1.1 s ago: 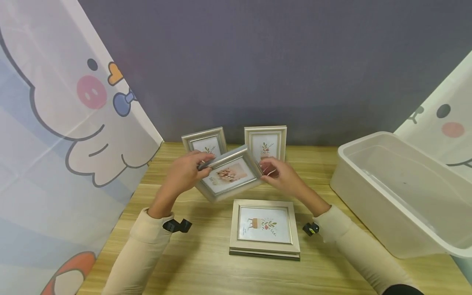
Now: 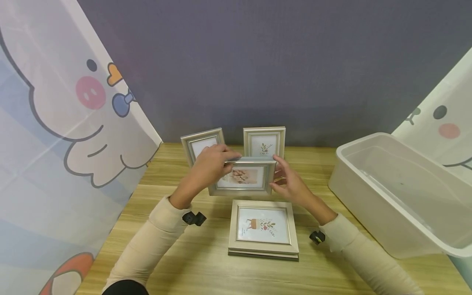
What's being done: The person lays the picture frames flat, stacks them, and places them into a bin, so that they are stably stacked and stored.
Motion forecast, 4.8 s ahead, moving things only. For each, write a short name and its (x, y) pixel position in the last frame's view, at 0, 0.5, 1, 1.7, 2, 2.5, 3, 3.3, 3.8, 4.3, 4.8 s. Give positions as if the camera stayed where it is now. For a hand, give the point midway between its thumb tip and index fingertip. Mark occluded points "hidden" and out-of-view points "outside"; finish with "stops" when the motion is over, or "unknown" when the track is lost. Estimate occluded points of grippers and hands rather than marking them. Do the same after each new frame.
silver picture frame with pink flower photo: hidden (245, 178) (249, 178) (255, 177) (256, 178) (257, 179) (259, 179) (259, 179) (261, 183) (262, 195) (263, 209)

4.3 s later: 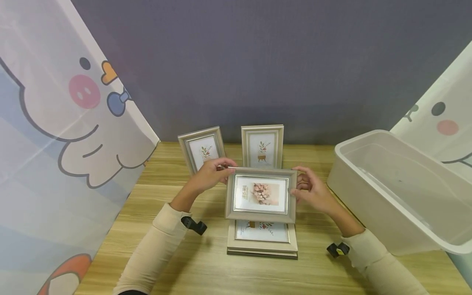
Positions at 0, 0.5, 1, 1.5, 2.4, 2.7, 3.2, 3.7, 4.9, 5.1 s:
silver picture frame with pink flower photo: (261, 194) (262, 208) (261, 216) (262, 221) stops
left hand: (235, 171) (236, 185) (235, 194) (235, 199) (234, 200) (231, 191) (234, 169) (238, 157) (244, 154) (244, 155)
right hand: (293, 182) (291, 191) (289, 199) (287, 204) (287, 205) (289, 198) (290, 171) (289, 142) (282, 127) (283, 127)

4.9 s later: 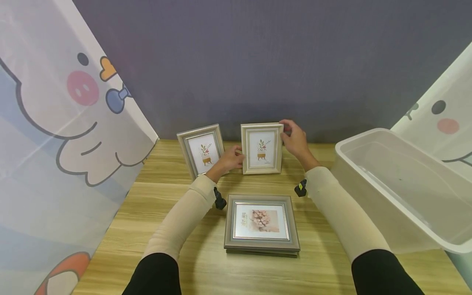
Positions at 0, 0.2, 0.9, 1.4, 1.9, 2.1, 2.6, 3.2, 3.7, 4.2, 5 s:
cream picture frame with plant print: (262, 149) (262, 149) (262, 146) (263, 149) (265, 151) (264, 152) (263, 153) (259, 156) (255, 157) (256, 159) (257, 161)
left hand: (244, 152) (244, 153) (243, 150) (242, 149) (243, 147) (243, 147) (243, 145) (246, 141) (251, 141) (252, 144) (255, 146)
right hand: (282, 125) (283, 126) (285, 122) (289, 129) (295, 139) (296, 142) (296, 152) (291, 166) (286, 173) (287, 160) (285, 153)

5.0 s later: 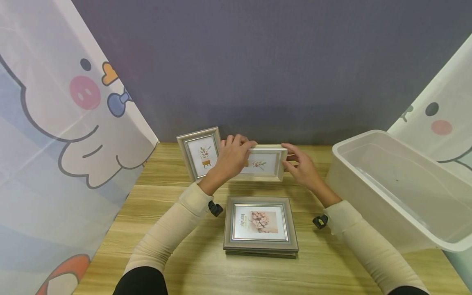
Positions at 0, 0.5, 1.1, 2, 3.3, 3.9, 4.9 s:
left hand: (254, 148) (252, 148) (237, 148) (235, 141) (233, 142) (233, 146) (236, 149)
right hand: (284, 154) (285, 155) (289, 156) (295, 157) (293, 159) (293, 159) (297, 157)

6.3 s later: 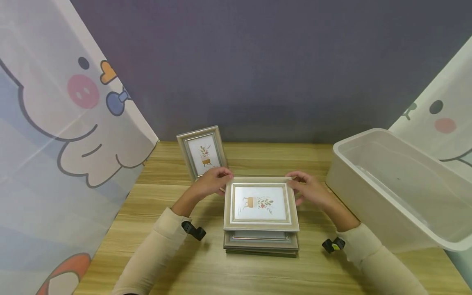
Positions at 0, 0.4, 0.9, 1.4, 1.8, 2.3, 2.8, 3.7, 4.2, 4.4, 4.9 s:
cream picture frame with plant print: (260, 203) (259, 208) (259, 213) (259, 216) stops
left hand: (232, 179) (232, 185) (232, 190) (232, 192) (232, 193) (231, 195) (216, 179) (178, 163) (184, 165) stops
right hand: (288, 182) (287, 188) (285, 193) (285, 196) (285, 197) (285, 197) (281, 172) (241, 131) (224, 127) (219, 129) (217, 132)

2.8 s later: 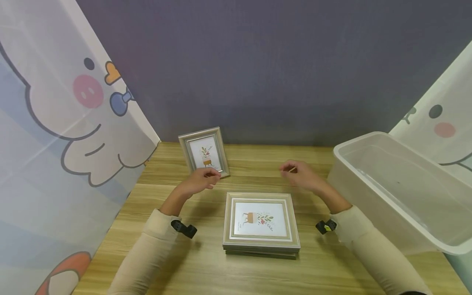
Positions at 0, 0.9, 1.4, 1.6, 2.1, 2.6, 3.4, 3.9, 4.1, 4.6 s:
silver picture frame with plant print: (205, 155) (205, 155) (205, 155) (204, 156) (204, 156) (205, 156) (207, 151) (213, 148) (215, 148) (222, 149)
left hand: (217, 179) (180, 164) (185, 166) (188, 167) (188, 167) (189, 166) (189, 160) (192, 155) (193, 153) (200, 149)
right hand: (281, 174) (243, 133) (225, 128) (220, 130) (219, 134) (219, 133) (223, 127) (234, 127) (239, 129) (251, 136)

